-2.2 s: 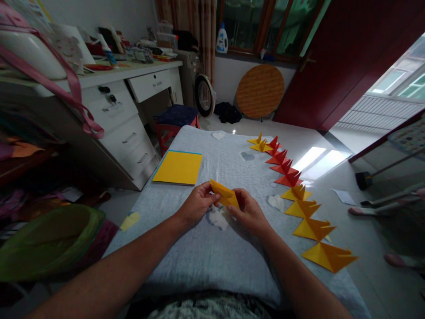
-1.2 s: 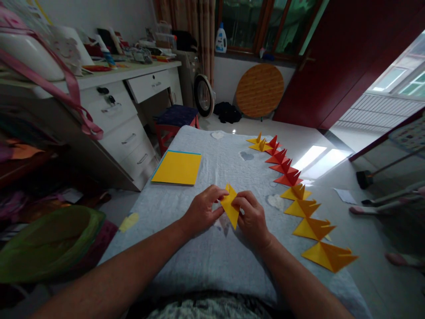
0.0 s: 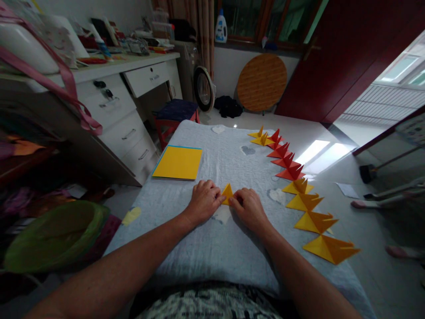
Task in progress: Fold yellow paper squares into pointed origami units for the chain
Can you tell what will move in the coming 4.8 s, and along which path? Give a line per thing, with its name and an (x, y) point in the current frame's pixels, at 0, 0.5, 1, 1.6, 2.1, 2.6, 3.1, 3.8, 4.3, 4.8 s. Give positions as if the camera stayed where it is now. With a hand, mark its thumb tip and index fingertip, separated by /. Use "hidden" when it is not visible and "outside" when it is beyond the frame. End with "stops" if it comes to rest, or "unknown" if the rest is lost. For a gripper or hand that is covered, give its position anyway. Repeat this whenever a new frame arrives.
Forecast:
yellow folded origami unit: (227, 195) (227, 195) (227, 195) (226, 194) (224, 193) (226, 195) (226, 197) (227, 203) stops
left hand: (224, 197)/(219, 200) (225, 191)/(221, 195) (224, 191)/(220, 194) (224, 197)/(221, 196) (221, 200)/(219, 192) (219, 200)/(220, 194) (214, 204)/(222, 186) (226, 200)/(223, 203) (225, 200)/(224, 205) (230, 199)/(227, 203)
right hand: (232, 198)/(233, 204) (233, 196)/(234, 204) (232, 196)/(234, 204) (229, 199)/(227, 202) (226, 200)/(227, 197) (230, 201)/(230, 187) (243, 203)/(236, 188) (234, 198)/(230, 199) (233, 198)/(231, 202) (230, 201)/(228, 203)

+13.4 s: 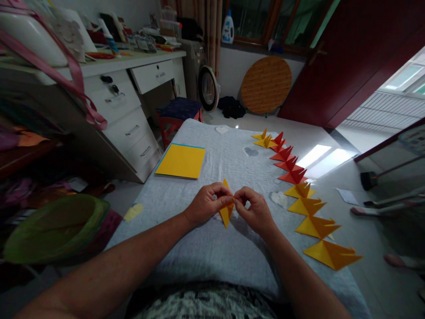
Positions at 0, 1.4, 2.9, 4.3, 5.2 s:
yellow folded origami unit: (226, 206) (225, 206) (229, 203) (234, 203) (245, 181)
left hand: (233, 199)/(231, 200) (233, 199)/(231, 202) (229, 197)/(231, 199) (232, 195)/(229, 199) (225, 189)/(228, 185)
right hand: (234, 201)/(236, 203) (237, 201)/(234, 205) (244, 191)/(239, 198) (236, 197)/(238, 202) (250, 186)/(246, 190)

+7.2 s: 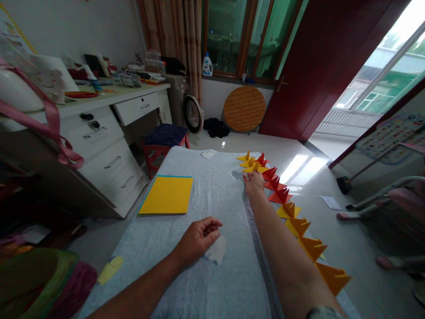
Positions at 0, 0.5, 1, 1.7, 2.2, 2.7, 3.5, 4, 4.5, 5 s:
left hand: (221, 233)/(222, 229) (221, 234)/(223, 230) (222, 234)/(223, 231) (205, 219)/(209, 218) (189, 214)/(186, 204) (185, 210)/(185, 205) (183, 212)/(184, 207) (183, 210)/(183, 206) (182, 207)/(181, 209) (185, 206)/(183, 211)

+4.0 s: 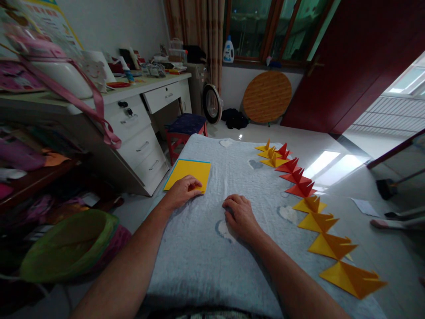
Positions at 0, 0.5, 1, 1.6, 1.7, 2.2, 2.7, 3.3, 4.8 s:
yellow paper square: (189, 175) (189, 176) (189, 177) (193, 185) (193, 185) (193, 184) (208, 182) (237, 184) (231, 193)
yellow paper square: hidden hidden hidden hidden hidden hidden (184, 186) (190, 183) (188, 175)
left hand: (202, 191)/(201, 188) (201, 189)/(200, 190) (204, 188)/(202, 192) (201, 189)/(206, 185) (204, 193)/(207, 188) (204, 195)/(200, 193) (209, 190)/(210, 193) (211, 209)/(215, 185) (198, 190)/(196, 192)
right hand: (228, 213)/(222, 209) (228, 213)/(222, 209) (228, 213)/(222, 210) (228, 213)/(222, 209) (228, 213)/(222, 209) (228, 213)/(222, 209) (230, 204)/(229, 187) (260, 192)/(252, 181) (252, 199)/(242, 191)

